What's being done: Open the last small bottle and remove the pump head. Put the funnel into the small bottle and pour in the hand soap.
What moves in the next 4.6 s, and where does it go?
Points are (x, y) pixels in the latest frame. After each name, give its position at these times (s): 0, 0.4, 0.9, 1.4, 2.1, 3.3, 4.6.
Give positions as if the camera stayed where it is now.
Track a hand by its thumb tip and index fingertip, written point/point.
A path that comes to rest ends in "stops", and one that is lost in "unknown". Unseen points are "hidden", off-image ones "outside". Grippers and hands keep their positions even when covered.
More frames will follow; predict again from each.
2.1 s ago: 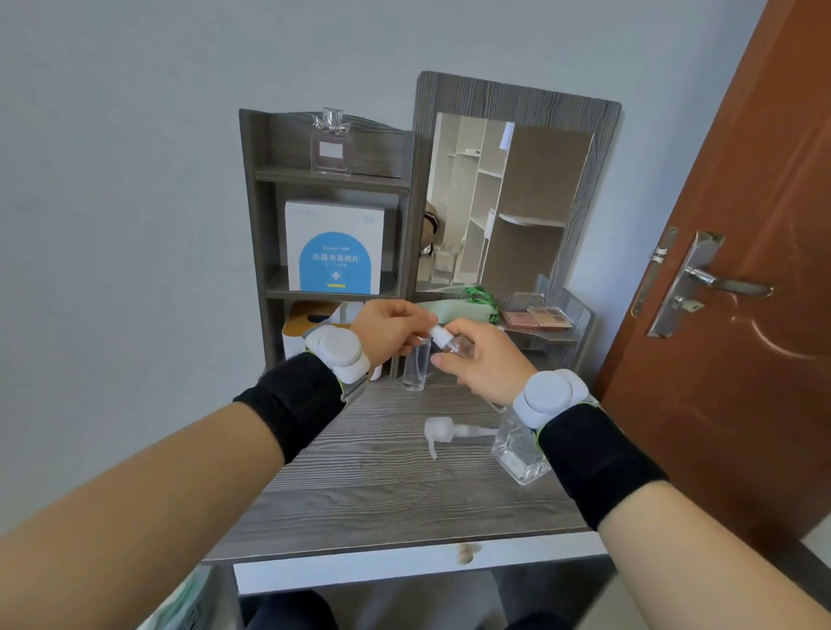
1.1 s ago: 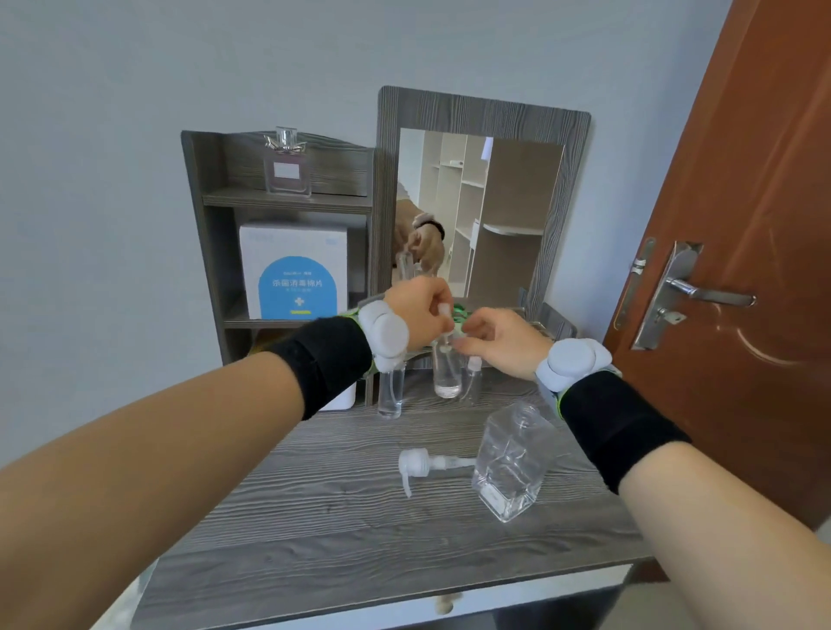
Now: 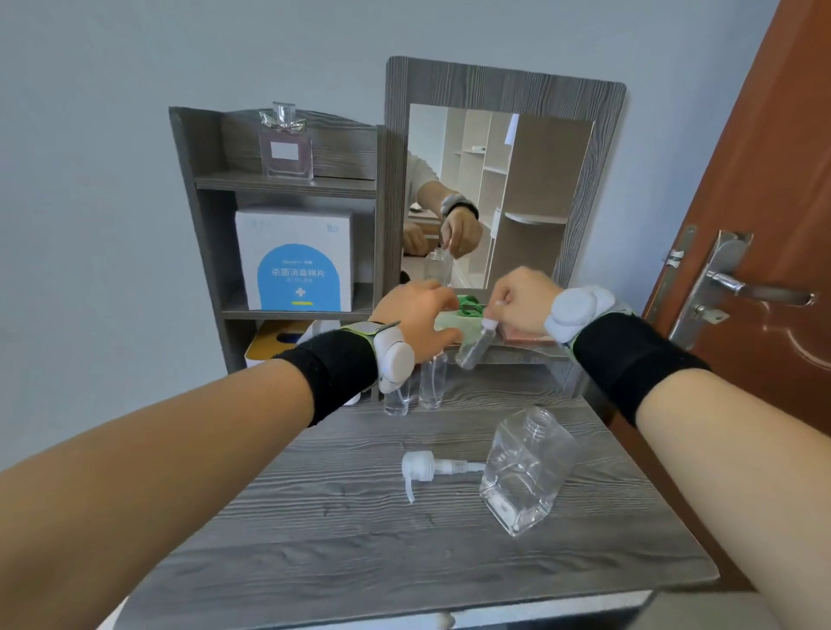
small clear bottle: (474, 351) (405, 347) (327, 437) (318, 465) (305, 482) (220, 577) (220, 577)
small white spray pump head: (491, 321) (427, 304) (347, 378) (347, 397) (368, 432) (333, 517) (333, 517)
left hand: (461, 330)/(452, 309) (425, 362)/(391, 351) (353, 437)/(337, 429) (351, 455)/(342, 448) (334, 476)/(324, 461) outside outside
right hand: (490, 310)/(497, 321) (395, 310)/(421, 332) (314, 388)/(349, 396) (331, 414)/(337, 410) (368, 431)/(365, 429) outside outside

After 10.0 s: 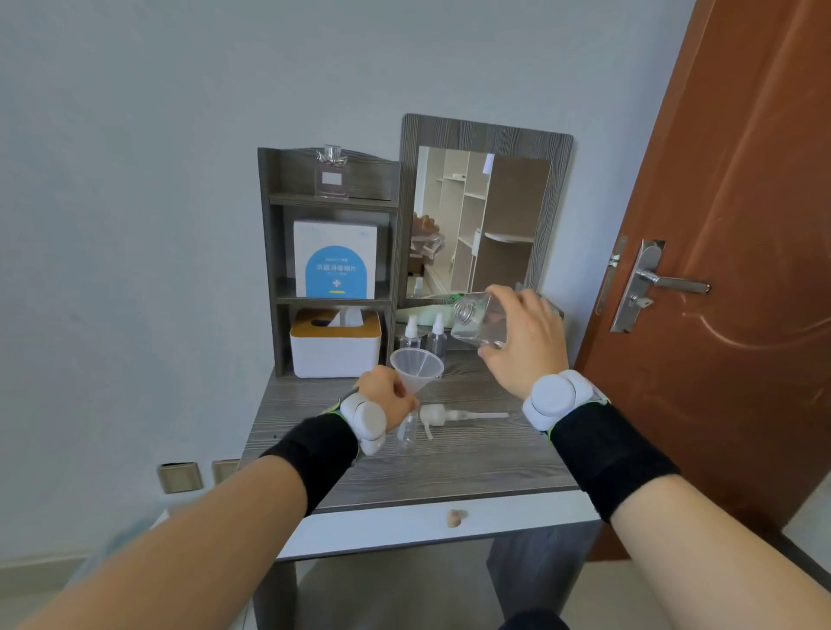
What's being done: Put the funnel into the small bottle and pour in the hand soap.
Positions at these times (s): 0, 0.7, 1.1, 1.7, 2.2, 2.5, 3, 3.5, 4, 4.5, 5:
translucent plastic funnel: (415, 370) (415, 370) (415, 370) (415, 370) (415, 370) (414, 370) (414, 369) (415, 369) (414, 369) (413, 363) (417, 318)
large clear square bottle: (486, 321) (470, 319) (469, 316) (467, 307) (466, 302) (466, 302) (465, 302) (462, 299) (461, 299) (475, 353) (487, 359)
left hand: (415, 399)/(403, 400) (415, 399)/(402, 402) (415, 400)/(402, 402) (415, 399)/(400, 402) (415, 399)/(402, 401) (416, 398)/(402, 400) (415, 399)/(402, 400) (415, 398)/(402, 401) (416, 399)/(401, 401) (421, 394)/(408, 397) (428, 347)/(418, 359)
right hand: (484, 347)/(489, 294) (488, 343)/(465, 290) (487, 340)/(463, 289) (489, 330)/(462, 280) (489, 325)/(462, 275) (490, 324)/(462, 275) (489, 322)/(462, 273) (489, 321)/(460, 272) (484, 322)/(459, 273) (454, 347)/(487, 325) (473, 360)/(503, 344)

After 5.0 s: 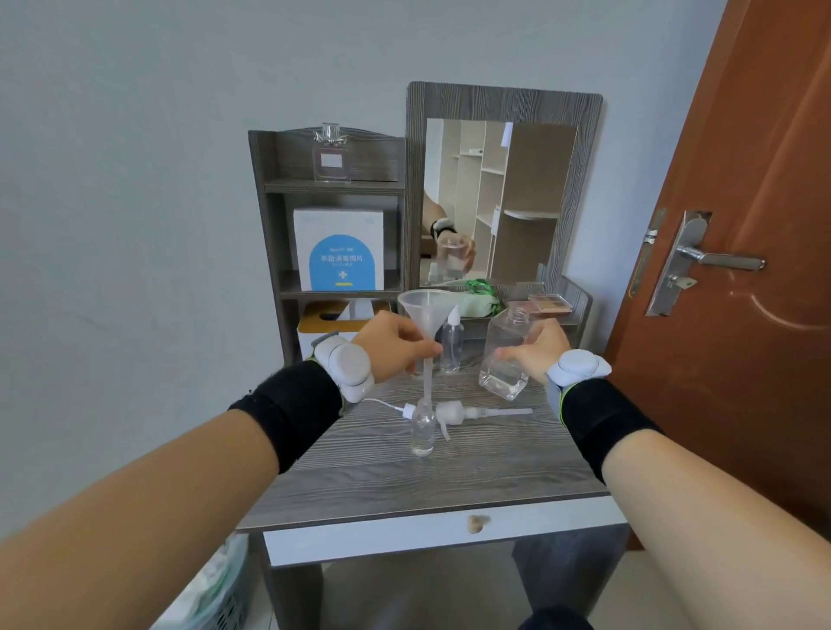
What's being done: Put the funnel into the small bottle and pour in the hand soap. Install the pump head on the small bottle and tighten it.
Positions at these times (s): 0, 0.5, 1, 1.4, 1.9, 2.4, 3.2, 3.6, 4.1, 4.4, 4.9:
small white spray pump head: (408, 410) (408, 410) (408, 410) (411, 408) (401, 381) (406, 317) (424, 393) stops
translucent plastic funnel: (427, 313) (444, 335) (446, 367) (448, 375) stops
left hand: (441, 344)/(430, 358) (424, 355)/(414, 360) (422, 378)/(420, 378) (411, 411)/(419, 403) (399, 385)/(402, 378) (411, 325)/(403, 321) (433, 402)/(423, 397) (437, 400)/(425, 398) (426, 406)/(435, 396) (424, 414)/(436, 407) (438, 408)/(424, 391)
right hand: (491, 354)/(525, 336) (503, 356)/(533, 338) (497, 362)/(540, 339) (500, 377)/(490, 365) (405, 431)/(416, 408) (411, 423)/(415, 413) (407, 427)/(424, 418) (411, 429)/(421, 413) (408, 428)/(421, 419) (408, 428)/(421, 415) (409, 429)/(422, 422)

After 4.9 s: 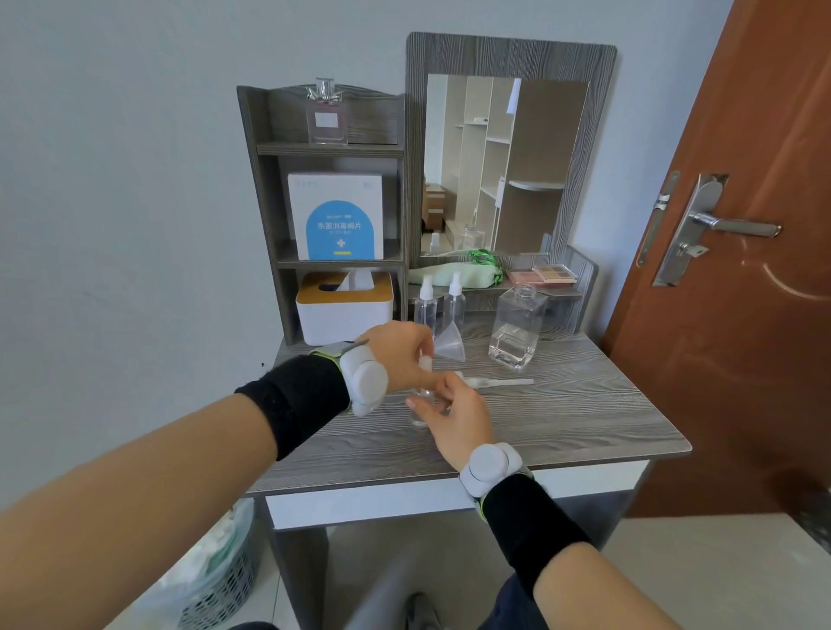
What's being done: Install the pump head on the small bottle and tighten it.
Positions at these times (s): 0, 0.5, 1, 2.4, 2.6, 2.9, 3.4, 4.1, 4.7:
small clear bottle: (423, 404) (422, 404) (432, 384) (493, 380) (515, 388) (566, 413) hidden hidden (512, 397)
small white spray pump head: (426, 364) (424, 363) (428, 339) (482, 352) (503, 362) (552, 394) (554, 396) (557, 388) (490, 381)
left hand: (439, 377)/(425, 360) (437, 370)/(412, 365) (448, 346)/(423, 345) (486, 353)/(483, 359) (495, 365)/(496, 375) (464, 388)/(479, 386) (471, 391)/(474, 386) (493, 374)/(479, 386) (491, 361)/(481, 379)
right hand: (409, 398)/(423, 391) (410, 398)/(423, 393) (421, 372)/(425, 360) (463, 383)/(481, 329) (502, 388)/(494, 347) (578, 418)/(552, 386) (585, 428)/(558, 388) (577, 412)/(559, 374) (501, 402)/(498, 386)

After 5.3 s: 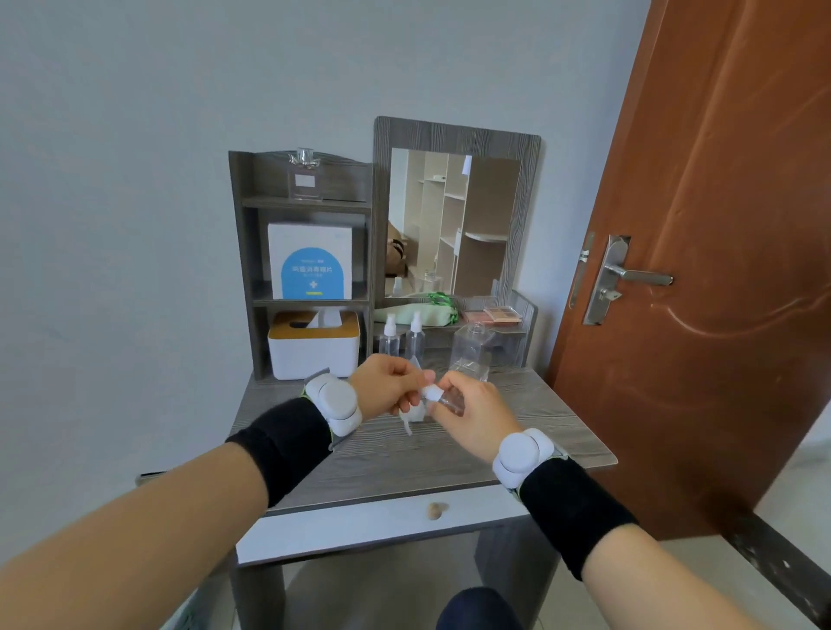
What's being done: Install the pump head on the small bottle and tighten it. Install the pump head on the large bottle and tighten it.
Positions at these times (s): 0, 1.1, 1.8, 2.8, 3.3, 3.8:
small clear bottle: (452, 401) (521, 395) (513, 403) stops
small white spray pump head: (431, 392) (527, 368) hidden hidden hidden hidden
large white pump head: (413, 413) (433, 375) (447, 263) (475, 314) (473, 320) (475, 313)
left hand: (432, 372)/(423, 391) (431, 383)/(423, 370) (446, 272)/(441, 263) (475, 325)/(478, 309) (486, 323)/(465, 304) (473, 326)/(468, 316)
right hand: (430, 404)/(441, 403) (524, 372)/(527, 384) (463, 348)/(485, 342) (462, 350)/(481, 344) stops

